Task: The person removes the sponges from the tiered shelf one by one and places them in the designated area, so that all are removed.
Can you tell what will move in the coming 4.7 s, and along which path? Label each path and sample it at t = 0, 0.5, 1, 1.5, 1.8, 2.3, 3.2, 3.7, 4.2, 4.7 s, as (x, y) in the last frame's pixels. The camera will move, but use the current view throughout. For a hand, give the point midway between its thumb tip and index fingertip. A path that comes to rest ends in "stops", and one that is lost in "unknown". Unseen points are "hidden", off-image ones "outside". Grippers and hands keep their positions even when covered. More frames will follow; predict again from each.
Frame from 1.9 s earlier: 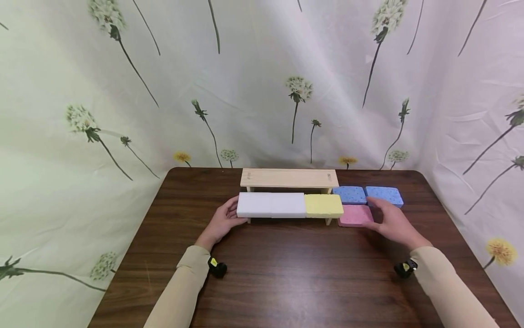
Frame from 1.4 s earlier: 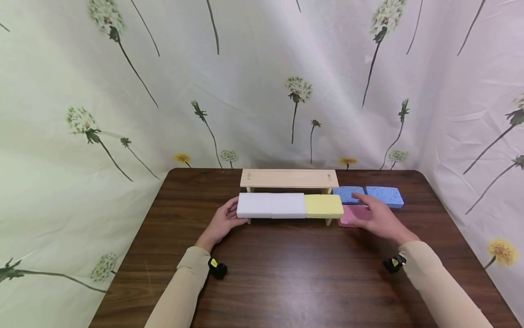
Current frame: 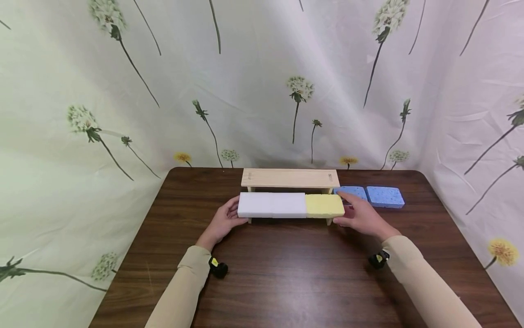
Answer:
yellow sponge: (325, 205) (325, 205) (325, 205) (325, 206) (327, 206) (333, 207) (345, 209) (356, 209) (365, 210) (374, 213)
right hand: (324, 205) (324, 205) (324, 205) (325, 205) (327, 205) (332, 206) (344, 208) (356, 210) (365, 211) (375, 213)

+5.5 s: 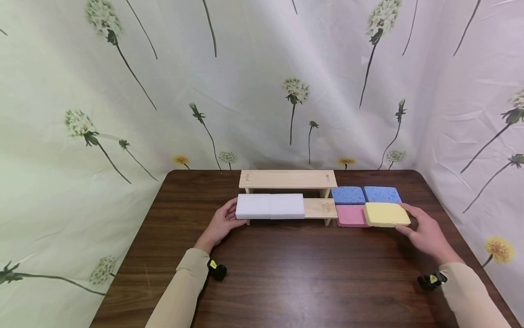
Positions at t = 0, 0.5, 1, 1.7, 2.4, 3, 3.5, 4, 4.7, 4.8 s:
right hand: (387, 215) (395, 218) (396, 221) (392, 220) (390, 217) (388, 211) (350, 205) (314, 208) (292, 206) (291, 205)

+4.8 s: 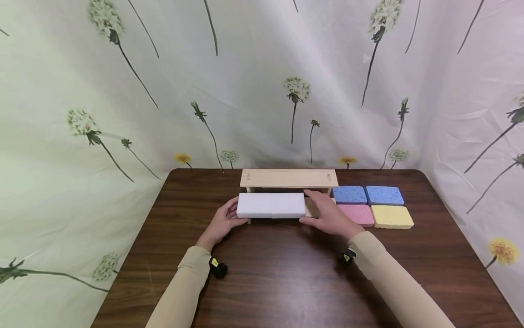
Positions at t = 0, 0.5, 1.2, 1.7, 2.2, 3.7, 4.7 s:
white sponge: (288, 205) (289, 205) (289, 207) (292, 208) (295, 211) (311, 222) (322, 234)
right hand: (292, 204) (289, 204) (290, 206) (292, 208) (296, 211) (312, 222) (323, 234)

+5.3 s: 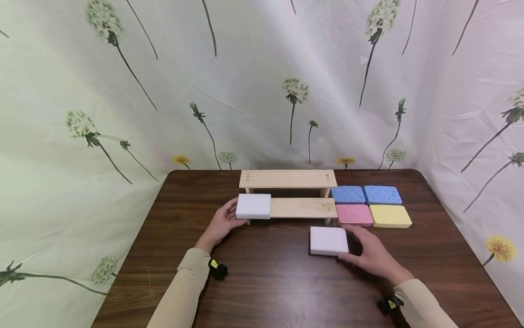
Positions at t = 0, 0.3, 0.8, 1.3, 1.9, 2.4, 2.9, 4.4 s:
white sponge: (329, 241) (333, 241) (339, 242) (347, 240) (356, 240) (361, 240) stops
right hand: (329, 240) (332, 241) (339, 241) (347, 241) (356, 240) (360, 240) (362, 239) (358, 230)

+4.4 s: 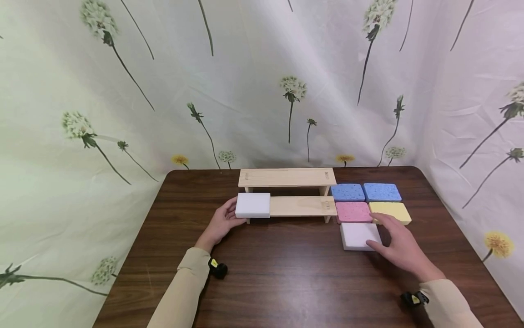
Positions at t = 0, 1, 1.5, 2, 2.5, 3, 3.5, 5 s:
right hand: (357, 228) (311, 216) (290, 211) (278, 210) (272, 209) (265, 207) (257, 204) (257, 205)

